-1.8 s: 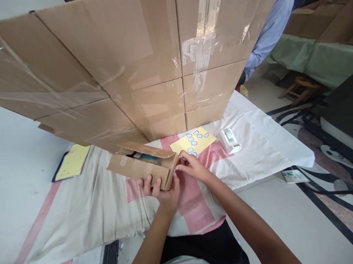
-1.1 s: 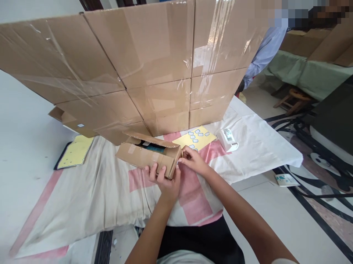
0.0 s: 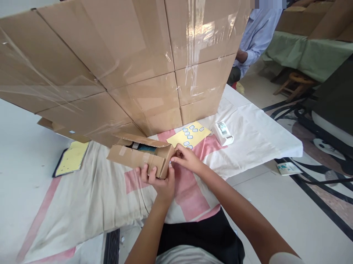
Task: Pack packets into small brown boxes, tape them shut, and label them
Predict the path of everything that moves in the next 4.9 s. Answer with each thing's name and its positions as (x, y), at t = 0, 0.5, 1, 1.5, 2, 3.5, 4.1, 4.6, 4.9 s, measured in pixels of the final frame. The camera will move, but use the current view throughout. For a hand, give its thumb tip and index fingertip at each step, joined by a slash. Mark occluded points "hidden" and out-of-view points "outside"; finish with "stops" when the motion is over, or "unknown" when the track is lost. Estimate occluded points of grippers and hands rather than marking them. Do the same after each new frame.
small brown cardboard box: (142, 155) (136, 157) (124, 164) (122, 164) (123, 163) (138, 165) (140, 165) (143, 165) (144, 164)
left hand: (168, 165)/(156, 169) (166, 170)/(154, 170) (135, 165)/(136, 157) (135, 169)/(134, 162) (134, 158)/(128, 143) (132, 155)/(134, 139) (130, 154)/(136, 154) (132, 161)/(137, 161) (131, 163)/(140, 159)
right hand: (169, 159)/(179, 156) (177, 157)/(175, 148) (155, 153)/(147, 145) (156, 158)/(147, 156) (159, 157)/(150, 156) (162, 145)/(155, 144) (165, 149)/(157, 148) (168, 159)/(160, 150) (165, 158)/(160, 150)

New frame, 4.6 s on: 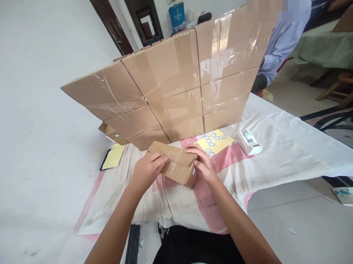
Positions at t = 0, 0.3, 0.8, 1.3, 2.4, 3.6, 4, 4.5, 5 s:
small brown cardboard box: (174, 163) (174, 162) (171, 164) (169, 165) (174, 171) (259, 92) (263, 93) stops
left hand: (163, 160)/(166, 161) (161, 162)/(167, 159) (170, 181)/(169, 163) (171, 179)/(169, 166) (170, 183)/(169, 173) (181, 185)/(184, 178) (180, 185)/(185, 182) (118, 167)/(118, 164) (110, 135)/(111, 134)
right hand: (193, 160)/(186, 152) (191, 160)/(186, 153) (190, 157)/(185, 152) (190, 157)/(185, 152) (192, 197)/(192, 176) (251, 97)/(258, 85) (245, 109)/(246, 102) (147, 156)/(143, 154) (122, 139)/(124, 128)

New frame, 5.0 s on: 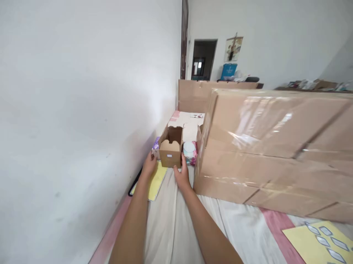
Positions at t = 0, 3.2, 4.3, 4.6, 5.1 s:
small brown cardboard box: (171, 147) outside outside outside outside
purple tissue packet: (157, 147) (300, 250) hidden outside outside
left hand: (158, 147)/(157, 145) (253, 223)/(244, 218) (237, 220)/(231, 209) (235, 219)/(230, 210) (239, 223)/(237, 217)
right hand: (174, 161)/(180, 148) (290, 231)/(268, 208) unknown

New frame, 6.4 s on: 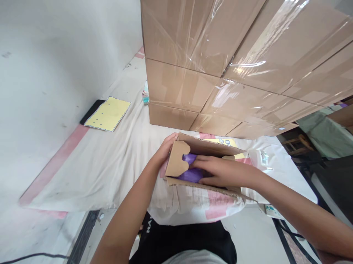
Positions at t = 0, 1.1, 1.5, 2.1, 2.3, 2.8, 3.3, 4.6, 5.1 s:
small brown cardboard box: (203, 167) (193, 165) (189, 163) (190, 162) (188, 161) (188, 163) (193, 163) (193, 161) (186, 161)
left hand: (181, 136)/(184, 138) (174, 145)/(178, 146) (180, 150)/(178, 151) (197, 170)/(200, 156) (195, 170)/(196, 157) (203, 185)/(194, 157) (204, 183)/(199, 157) unknown
right hand: (200, 179)/(192, 171) (227, 179)/(240, 159) (225, 177)/(218, 168) (231, 178)/(220, 169) (229, 177)/(220, 168) (230, 177)/(227, 171) (232, 174)/(228, 167) (235, 176)/(229, 167) (232, 177)/(226, 166)

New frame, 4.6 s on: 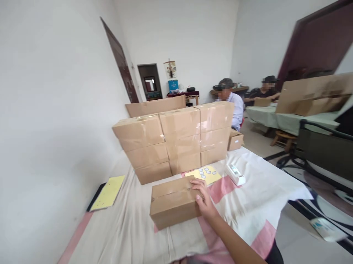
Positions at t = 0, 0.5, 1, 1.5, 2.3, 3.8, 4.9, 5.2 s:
small brown cardboard box: (176, 202) (172, 204) (172, 204) (172, 203) (178, 193) stops
right hand: (196, 196)/(192, 191) (194, 197)/(192, 192) (194, 201)/(191, 191) (198, 191)/(191, 179) (238, 160)/(237, 162) (231, 155)/(231, 157) (234, 167)/(239, 173) (232, 174)/(236, 171)

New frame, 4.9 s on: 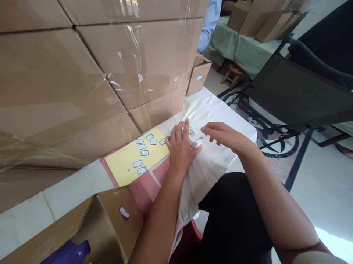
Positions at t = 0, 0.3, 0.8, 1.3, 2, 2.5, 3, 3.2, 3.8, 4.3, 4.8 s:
right hand: (199, 129)/(204, 137) (194, 140)/(200, 132) (209, 145)/(213, 139) (214, 155)/(209, 150) (222, 163)/(220, 165) (217, 165)/(217, 167) (215, 164)/(215, 165) (212, 164)/(213, 164) (212, 165)/(214, 165) stops

